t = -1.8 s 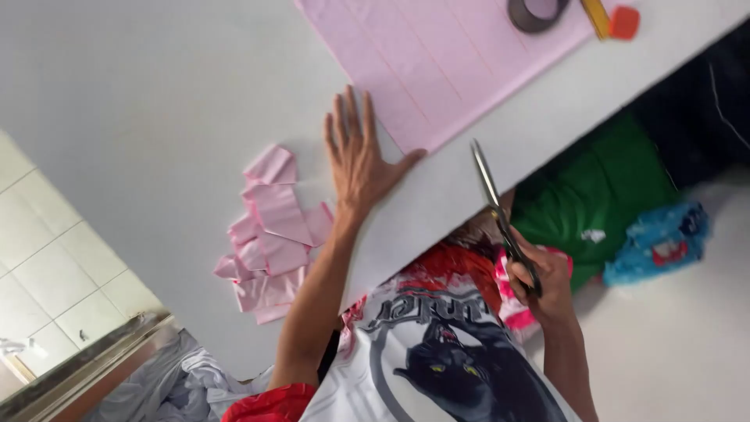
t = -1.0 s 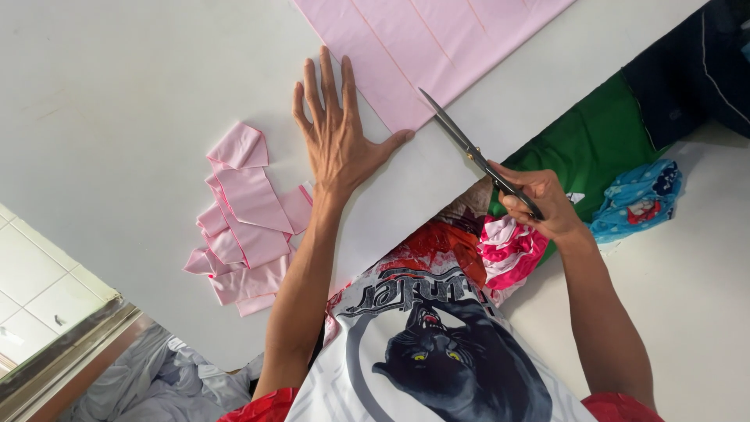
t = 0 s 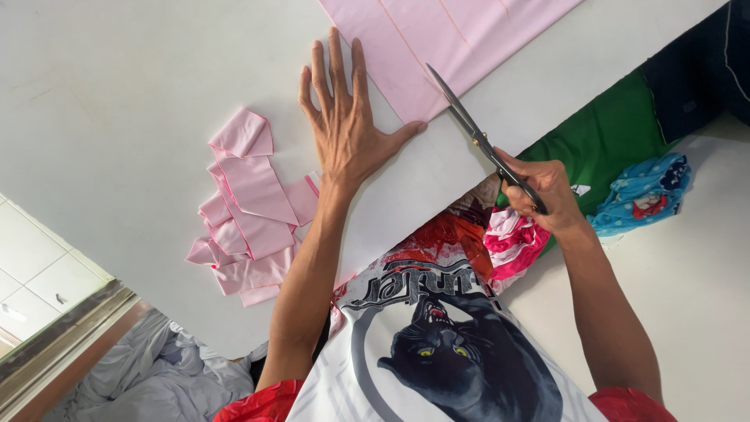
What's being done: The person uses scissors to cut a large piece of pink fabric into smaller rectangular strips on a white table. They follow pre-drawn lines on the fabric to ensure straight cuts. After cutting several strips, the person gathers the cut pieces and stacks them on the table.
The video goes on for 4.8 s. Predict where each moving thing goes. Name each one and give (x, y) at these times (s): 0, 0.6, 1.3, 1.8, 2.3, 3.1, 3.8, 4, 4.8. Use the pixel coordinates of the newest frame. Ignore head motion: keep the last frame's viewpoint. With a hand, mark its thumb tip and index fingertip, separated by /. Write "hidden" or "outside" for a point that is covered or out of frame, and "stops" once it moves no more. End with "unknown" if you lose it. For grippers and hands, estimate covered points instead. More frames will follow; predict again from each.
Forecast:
black-handled tailor scissors: (480, 140) (470, 121) (452, 95) (440, 78) (429, 61) (394, 12) outside outside outside
right hand: (504, 186)/(496, 150) (498, 167)/(487, 137) (481, 145)/(469, 108) (470, 133)/(456, 91) (461, 113)/(450, 75) (425, 57)/(414, 27) (404, 35)/outside (410, 38)/outside outside

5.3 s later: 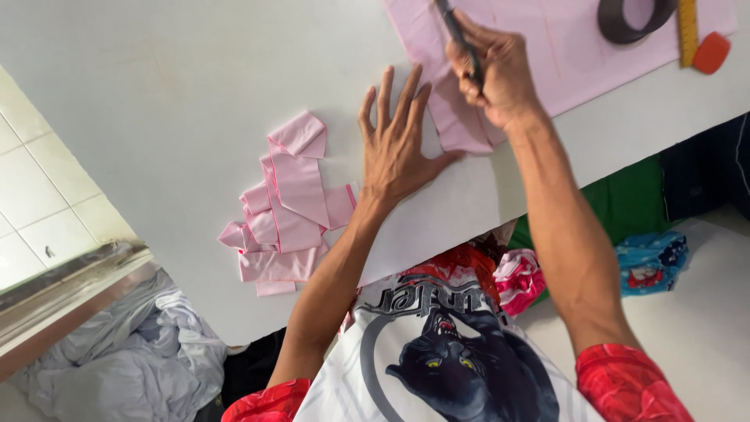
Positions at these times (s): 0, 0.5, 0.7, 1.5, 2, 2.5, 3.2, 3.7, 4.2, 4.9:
black-handled tailor scissors: (446, 12) (540, 191) (574, 205) outside outside outside (577, 196) (556, 177) (544, 171) (539, 153)
pink fabric strip: (436, 68) (335, 141) (365, 144) (339, 149) stops
left hand: (471, 153)/(430, 85) (335, 134)/(329, 121) (385, 124)/(384, 97) (475, 76)/(418, 48) (476, 74)/(426, 51) (478, 69)/(432, 50) (502, 125)/(460, 42) (507, 135)/(465, 43) stops
right hand: (461, 31)/(445, 14) (535, 252)/(553, 210) (561, 261)/(581, 224) outside outside outside (623, 258)/(588, 211) (580, 229)/(566, 190) (562, 222)/(555, 186) (554, 209)/(555, 168)

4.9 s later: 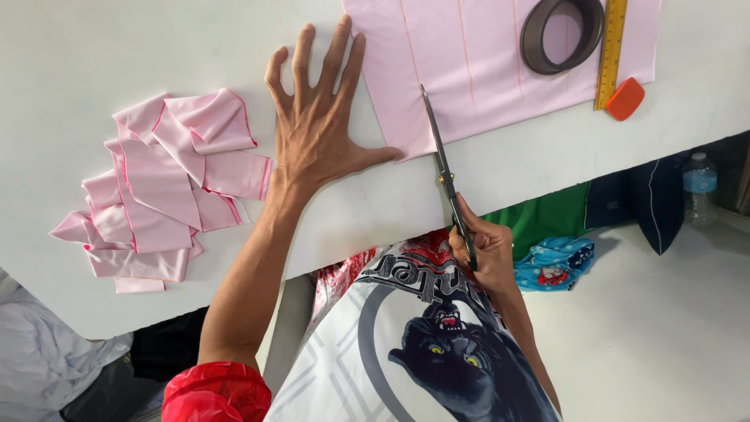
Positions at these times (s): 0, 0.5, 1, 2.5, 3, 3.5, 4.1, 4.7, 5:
black-handled tailor scissors: (446, 177) (442, 147) (437, 118) (415, 44) (410, 4) outside outside outside (477, 179)
pink fabric strip: hidden hidden hidden (381, 41) (381, 41) (381, 41) (381, 41) (361, 43) (254, 118)
left hand: (406, 157)/(360, 41) (409, 152)/(359, 34) (411, 151)/(360, 32) (403, 153)/(357, 35) (404, 153)/(359, 36) (399, 157)/(360, 38) (399, 159)/(361, 38) (372, 96)/(345, 74) (253, 150)/(249, 164)
right hand: (450, 239)/(459, 196) (450, 206)/(454, 167) (446, 178)/(449, 135) (422, 122)/(430, 68) (422, 71)/(427, 31) (423, 53)/(423, 18) (413, 27)/outside (405, 60)/(406, 9) (479, 244)/(485, 199)

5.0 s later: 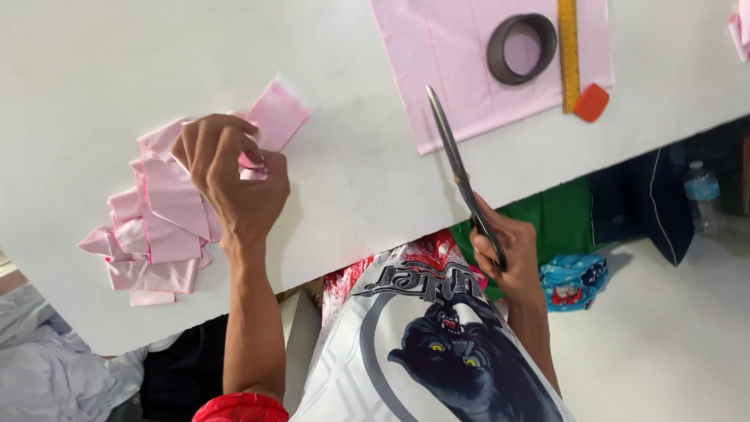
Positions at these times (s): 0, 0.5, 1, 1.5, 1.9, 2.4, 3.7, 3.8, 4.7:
black-handled tailor scissors: (462, 179) (486, 223) (478, 196) (477, 190) (481, 193) (474, 172) (460, 111) (461, 110) (447, 51)
pink fabric strip: (260, 135) (283, 143) stops
left hand: (259, 159)/(255, 169) (438, 148)/(403, 72) (443, 134)/(405, 68) (447, 145)/(406, 67) (444, 147)/(404, 68) (444, 145)/(405, 66) (437, 149)/(403, 65) stops
right hand: (470, 239)/(472, 198) (496, 280)/(492, 236) (491, 247)/(487, 207) (487, 244)/(489, 208) (493, 233)/(488, 210) (481, 231)/(487, 188) (472, 167)/(474, 129) (474, 162)/(473, 125) (466, 100)/(461, 72)

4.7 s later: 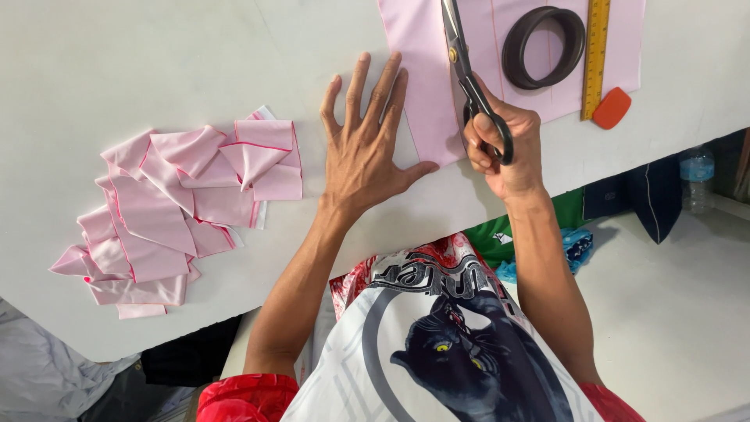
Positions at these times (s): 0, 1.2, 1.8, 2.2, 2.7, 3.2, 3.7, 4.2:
black-handled tailor scissors: (457, 55) outside outside outside (560, 92) (651, 178) (661, 184) (626, 194)
dark ring weight: (544, 48) (544, 48) (544, 48) (544, 48) (544, 48) (542, 52) (653, 43) (660, 40)
pink fabric strip: (421, 64) (421, 64) (421, 64) (415, 53) (321, 137) stops
left hand: (439, 164)/(405, 73) (441, 164)/(404, 76) (436, 169)/(404, 75) (441, 162)/(407, 77) (314, 229)/(291, 194) (555, 107)/(617, 33) (665, 73)/(716, 32) (673, 75)/outside
right hand: (476, 119)/(470, 76) (462, 49)/(458, 13) (452, 30)/outside (441, 37)/outside (518, 165)/(551, 132) (592, 215)/(605, 204) (616, 221)/(622, 205) (599, 255)/(627, 214)

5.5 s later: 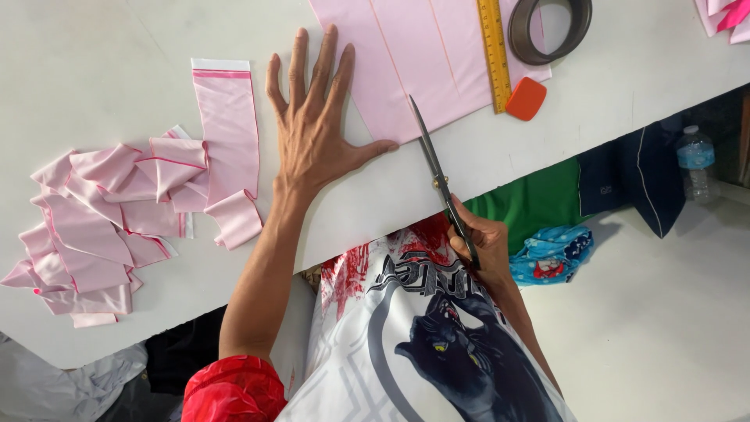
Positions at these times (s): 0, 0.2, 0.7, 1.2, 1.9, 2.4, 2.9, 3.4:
black-handled tailor scissors: (439, 182) (441, 181) (440, 173) (436, 157) (424, 121) (409, 93) (393, 53) (381, 19)
right hand: (445, 237)/(451, 197) (447, 236)/(454, 198) (455, 216)/(451, 183) (444, 220)/(450, 175) (439, 180)/(438, 135) (425, 158)/(427, 114) (412, 123)/(412, 73) (402, 79)/(401, 46)

